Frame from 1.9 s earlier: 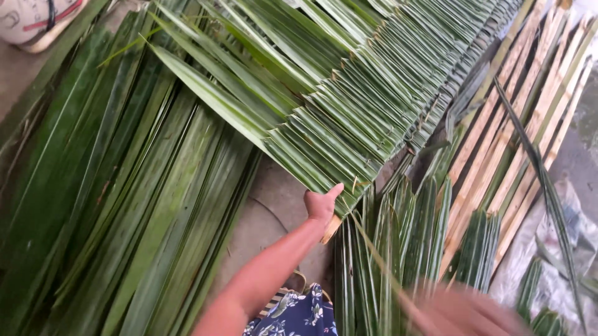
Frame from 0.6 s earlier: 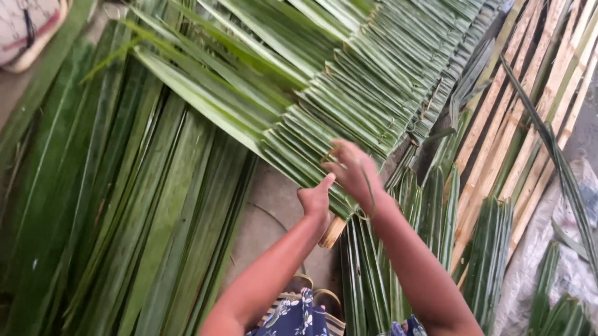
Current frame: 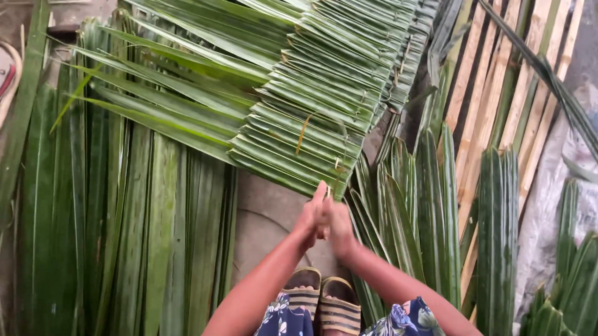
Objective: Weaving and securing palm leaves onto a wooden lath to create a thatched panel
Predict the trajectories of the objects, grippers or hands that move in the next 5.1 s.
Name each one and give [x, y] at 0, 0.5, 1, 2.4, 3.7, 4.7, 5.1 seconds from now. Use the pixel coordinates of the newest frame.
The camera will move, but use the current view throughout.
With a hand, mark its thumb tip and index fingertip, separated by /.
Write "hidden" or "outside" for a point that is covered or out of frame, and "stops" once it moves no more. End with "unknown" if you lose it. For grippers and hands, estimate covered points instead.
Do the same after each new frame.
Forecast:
thatched palm panel on lath: [322, 93] [323, 95] [334, 85] [350, 67] [345, 84] stops
thin stitching strip: [338, 131] [302, 194] [362, 130] stops
long green palm leaves: hidden hidden hidden hidden [432, 200] [442, 231] [416, 294]
left hand: [324, 187]/[338, 207] [323, 180]/[343, 211] [303, 192]/[340, 211] [349, 181]/[344, 192] [354, 236]/[360, 236] [390, 266]/[391, 264] [390, 267]/[390, 255]
right hand: [317, 211]/[315, 232] [308, 248]/[319, 278] [380, 183]/[356, 167] [358, 120]/[361, 126] [447, 252]/[460, 254] [461, 286]/[477, 272] outside

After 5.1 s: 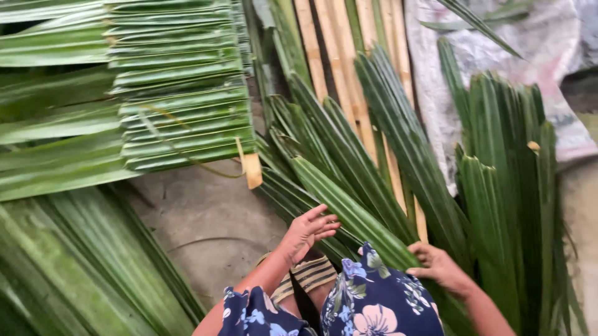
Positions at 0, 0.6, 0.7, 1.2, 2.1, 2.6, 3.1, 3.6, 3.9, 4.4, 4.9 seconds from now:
long green palm leaves: [364, 222] [324, 236] [323, 235] [324, 229] [319, 228] [317, 226] [305, 203] [297, 168] [287, 164] [295, 161] [294, 160]
dark green palm leaf: hidden [331, 183] [331, 183] [352, 188] [335, 209] [335, 205] [283, 186] [258, 159] [251, 157] [256, 152] [257, 151]
left hand: [324, 221]/[326, 205] [316, 220]/[313, 216] [316, 219]/[313, 215] [310, 212]/[300, 220] [316, 210]/[291, 223] [318, 211]/[294, 225] [249, 197]/[237, 196] [213, 178]/[207, 182] [212, 172]/[202, 180] [215, 163]/[207, 173] [237, 160]/[232, 168]
right hand: [406, 273]/[406, 253] [349, 203]/[357, 189] [338, 211]/[351, 191] [369, 193]/[365, 187] [346, 230]/[347, 228] [347, 231]/[351, 228] [298, 206]/[309, 192] [266, 167]/[265, 161] [273, 165]/[267, 157] [267, 156]/[262, 147] [268, 157]/[264, 150]

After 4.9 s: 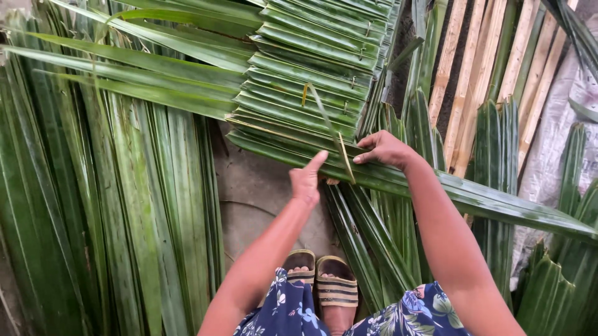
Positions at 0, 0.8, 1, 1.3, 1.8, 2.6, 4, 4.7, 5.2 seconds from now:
long green palm leaves: [374, 175] [376, 178] [377, 178] [376, 177] [376, 179] [331, 262] [346, 237] [332, 221] [380, 175]
dark green palm leaf: [348, 151] [350, 153] [352, 153] [351, 151] [350, 152] [431, 282] hidden hidden hidden
left hand: [325, 150]/[312, 154] [330, 153]/[319, 153] [331, 152]/[320, 152] [327, 159]/[319, 158] [328, 157]/[319, 159] [332, 255]/[329, 252] [358, 242]/[350, 229] [321, 206]/[310, 188] [322, 148]/[310, 142]
right hand: [355, 162]/[353, 152] [352, 164]/[354, 157] [352, 163]/[354, 156] [352, 162]/[354, 156] [352, 164]/[354, 157] [442, 313]/[454, 297] [353, 243]/[357, 232] [366, 256]/[363, 238] [373, 172]/[373, 164]

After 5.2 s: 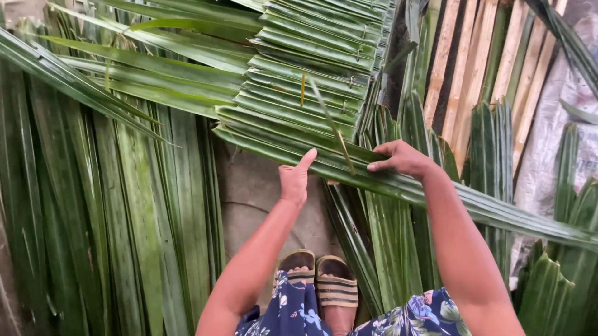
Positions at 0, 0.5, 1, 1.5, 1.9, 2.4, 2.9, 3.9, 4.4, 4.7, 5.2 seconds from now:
long green palm leaves: [374, 175] [371, 176] [369, 174] [369, 171] [370, 173] [372, 178] [371, 181] [383, 184] [383, 180] [380, 179] [368, 176]
left hand: [317, 150]/[306, 145] [313, 156]/[304, 155] [317, 154]/[308, 154] [314, 155]/[306, 155] [314, 148]/[306, 149] [315, 160]/[308, 162] [316, 155]/[306, 157] [319, 157]/[306, 155] [323, 155]/[311, 156] [321, 153]/[309, 156] [319, 151]/[306, 156]
right hand: [367, 172]/[366, 164] [368, 167]/[369, 159] [371, 164]/[373, 158] [351, 158]/[354, 153] [347, 161]/[350, 155] [347, 171]/[350, 166] [346, 172]/[350, 167] [347, 184]/[355, 165] [341, 169]/[354, 165] [330, 160]/[342, 167] [322, 156]/[326, 156]

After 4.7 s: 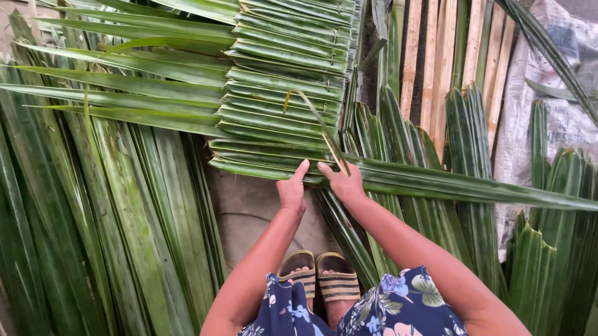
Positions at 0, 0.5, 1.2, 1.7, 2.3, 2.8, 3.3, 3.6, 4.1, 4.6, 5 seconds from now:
thin stitching strip: [320, 124] [320, 124] [320, 124] [320, 124] [320, 124] [320, 124] [313, 117] [316, 119] [309, 122] [304, 114] [304, 114]
long green palm leaves: [369, 175] [357, 173] [220, 158] [214, 159] [222, 180] [219, 180] [220, 177] [218, 177] [218, 177] [221, 186] [222, 181]
left hand: [309, 157]/[297, 161] [306, 155]/[294, 161] [187, 154]/[170, 159] [309, 148]/[303, 159] [314, 164]/[298, 168] [311, 161]/[299, 174] [309, 167]/[297, 174] [307, 171]/[296, 178] [306, 172]/[295, 178] [313, 161]/[305, 177] [311, 161]/[306, 177]
right hand: [318, 163]/[331, 167] [310, 159]/[314, 158] [323, 157]/[325, 147] [319, 161]/[324, 154] [326, 159]/[321, 160] [322, 154]/[325, 150] [329, 154]/[338, 143] [335, 155]/[339, 146] [343, 160]/[344, 162] [335, 179]/[332, 178] [338, 167]/[337, 174]

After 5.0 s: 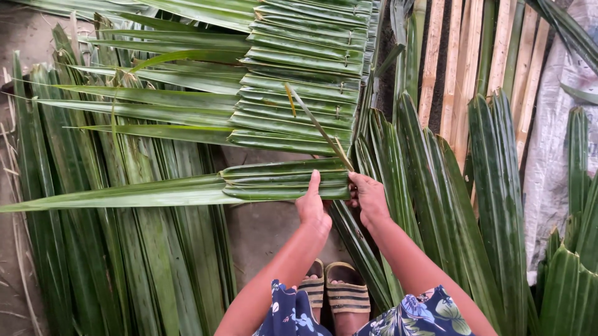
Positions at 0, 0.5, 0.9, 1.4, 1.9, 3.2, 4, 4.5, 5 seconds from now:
thatched palm panel on lath: [294, 75] [294, 75] [294, 75] [294, 75] [294, 75] [279, 74] [269, 75] stops
thin stitching strip: [316, 124] [316, 124] [316, 124] [316, 124] [316, 124] [316, 124] [305, 105] [369, 168] [359, 203]
long green palm leaves: [234, 185] [231, 171] [230, 163] [231, 162] [228, 158] [213, 150] [209, 149] [209, 146] [206, 142]
left hand: [320, 167]/[317, 183] [322, 160]/[316, 169] [324, 156]/[314, 162] [322, 157]/[312, 161] [318, 156]/[306, 159] [308, 149]/[306, 157] [304, 142]/[293, 156] [302, 144]/[290, 161] [305, 144]/[293, 155]
right hand: [349, 174]/[348, 182] [345, 176]/[346, 173] [344, 175]/[345, 171] [343, 190]/[351, 173] [330, 155]/[332, 152] [307, 155]/[313, 155] [273, 112]/[275, 109] [294, 89]/[297, 86] [312, 144]/[314, 143]

